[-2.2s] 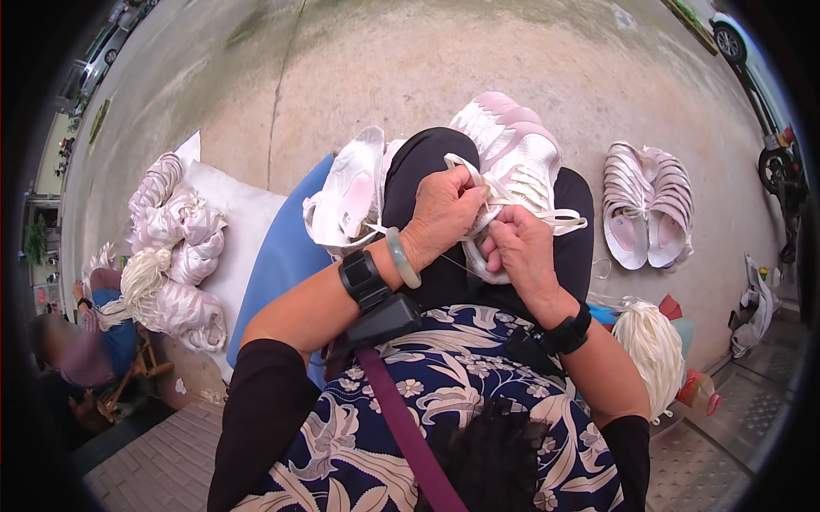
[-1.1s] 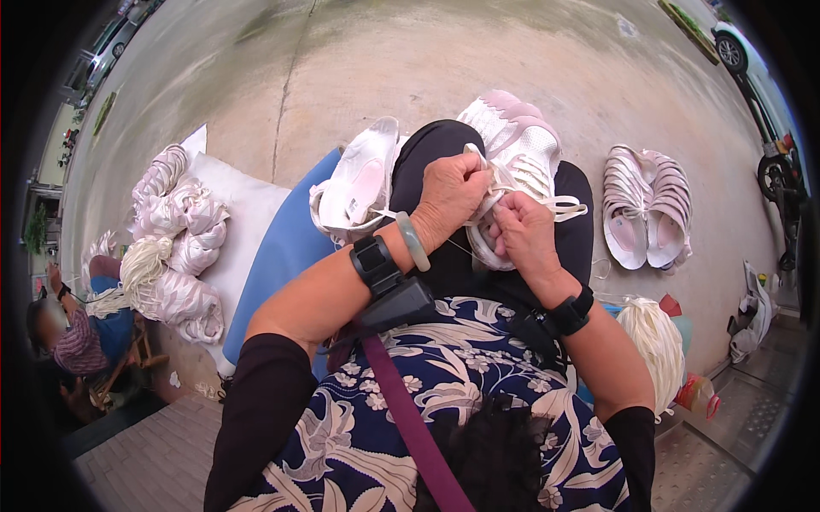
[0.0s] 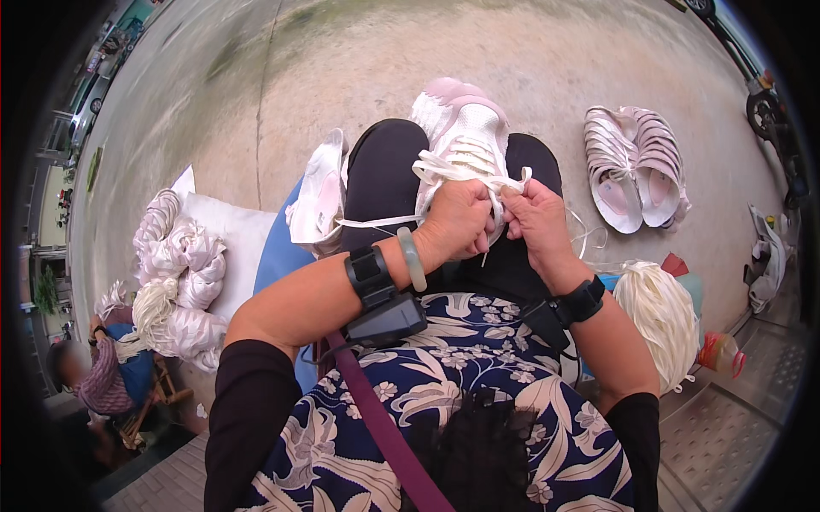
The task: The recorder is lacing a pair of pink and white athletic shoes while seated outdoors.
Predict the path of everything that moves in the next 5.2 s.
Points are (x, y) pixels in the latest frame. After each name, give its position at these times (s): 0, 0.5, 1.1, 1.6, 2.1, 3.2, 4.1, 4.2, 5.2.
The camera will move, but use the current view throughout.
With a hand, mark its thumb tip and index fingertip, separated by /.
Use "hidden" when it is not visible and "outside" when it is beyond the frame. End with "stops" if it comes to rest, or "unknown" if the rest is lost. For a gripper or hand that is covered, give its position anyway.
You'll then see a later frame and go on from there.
pink and white laced shoe upper: (466, 166) (465, 177) (468, 178) (476, 181) (477, 172) (464, 167) hidden hidden hidden
pink and white unlaced shoe upper: (320, 189) (320, 189) (320, 189) (320, 189) (339, 183) (346, 165) (434, 187) (447, 181) (447, 162)
white shoelace: (469, 172) (467, 182) (469, 181) (482, 180) (487, 177) (469, 167) hidden hidden hidden
left hand: (488, 205)/(494, 213) (413, 243)/(410, 254) (307, 182)/(315, 188) (252, 210)/(259, 213) (319, 202)/(315, 212) (306, 217)/(317, 200) (419, 277)/(439, 230) (443, 264)/(473, 220) (411, 230)/(400, 204)
right hand: (504, 187)/(505, 198) (512, 194)/(507, 196) (521, 193)/(511, 188) (544, 183)/(531, 182) (545, 167)/(535, 168) (501, 177)/(502, 159) (486, 157)/(485, 154) (504, 162)/(500, 152) (494, 216)/(494, 180)

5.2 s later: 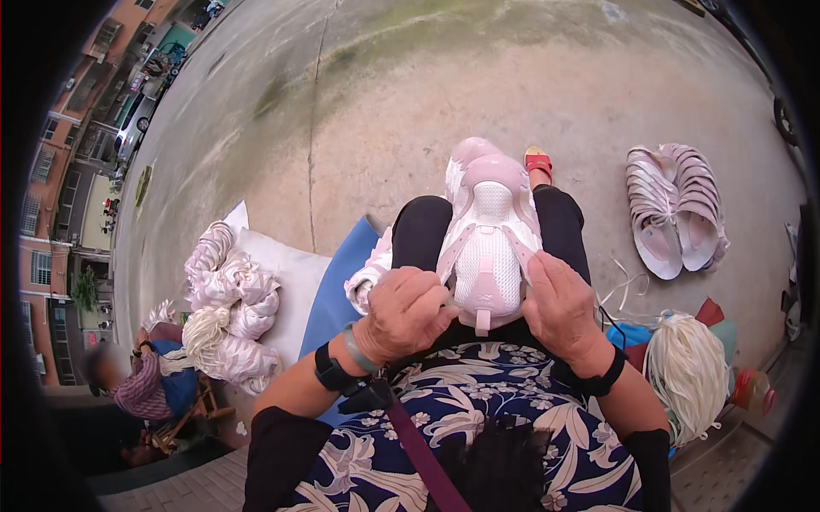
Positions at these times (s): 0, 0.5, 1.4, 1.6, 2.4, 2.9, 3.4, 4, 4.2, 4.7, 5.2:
pink and white unlaced shoe upper: (489, 250) (495, 252) (497, 247) (502, 251) (494, 253) (492, 254) (492, 250) (489, 224) stops
white shoelace: hidden hidden hidden hidden hidden hidden (652, 309) (546, 266) (598, 273) (574, 245) (533, 254)
left hand: (456, 309)/(446, 289) (470, 279)/(463, 233) (463, 274)/(460, 227) (460, 276)/(456, 229) (461, 280)/(454, 226) (460, 281)/(454, 225) (464, 283)/(459, 228) (543, 292)/(567, 259) (518, 271)/(541, 237) (530, 267)/(529, 277) (423, 241)/(428, 244)
right hand: (533, 292)/(533, 260) (544, 273)/(543, 242) (523, 269)/(524, 256) (536, 289)/(542, 271) (670, 345)/(670, 343) (670, 345)/(670, 344) (660, 317)/(660, 307) (561, 274)/(555, 270) (606, 261)/(601, 260) (635, 227)/(633, 226) (674, 258)/(673, 257)

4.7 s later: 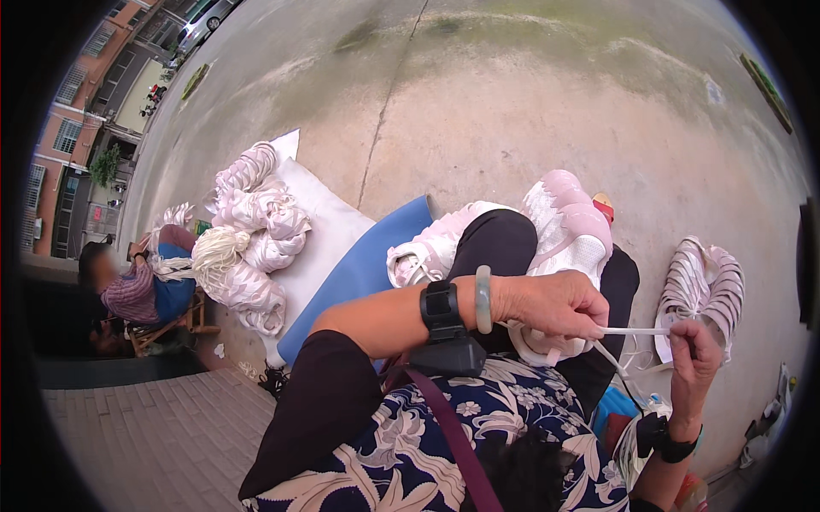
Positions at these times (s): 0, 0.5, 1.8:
white shoelace: (630, 332) (579, 307) (582, 304)
left hand: (596, 339)/(589, 344) (512, 272)/(513, 276) (564, 316)/(567, 309)
right hand: (677, 335)/(676, 334) (682, 355)/(681, 353) (597, 305)/(608, 285)

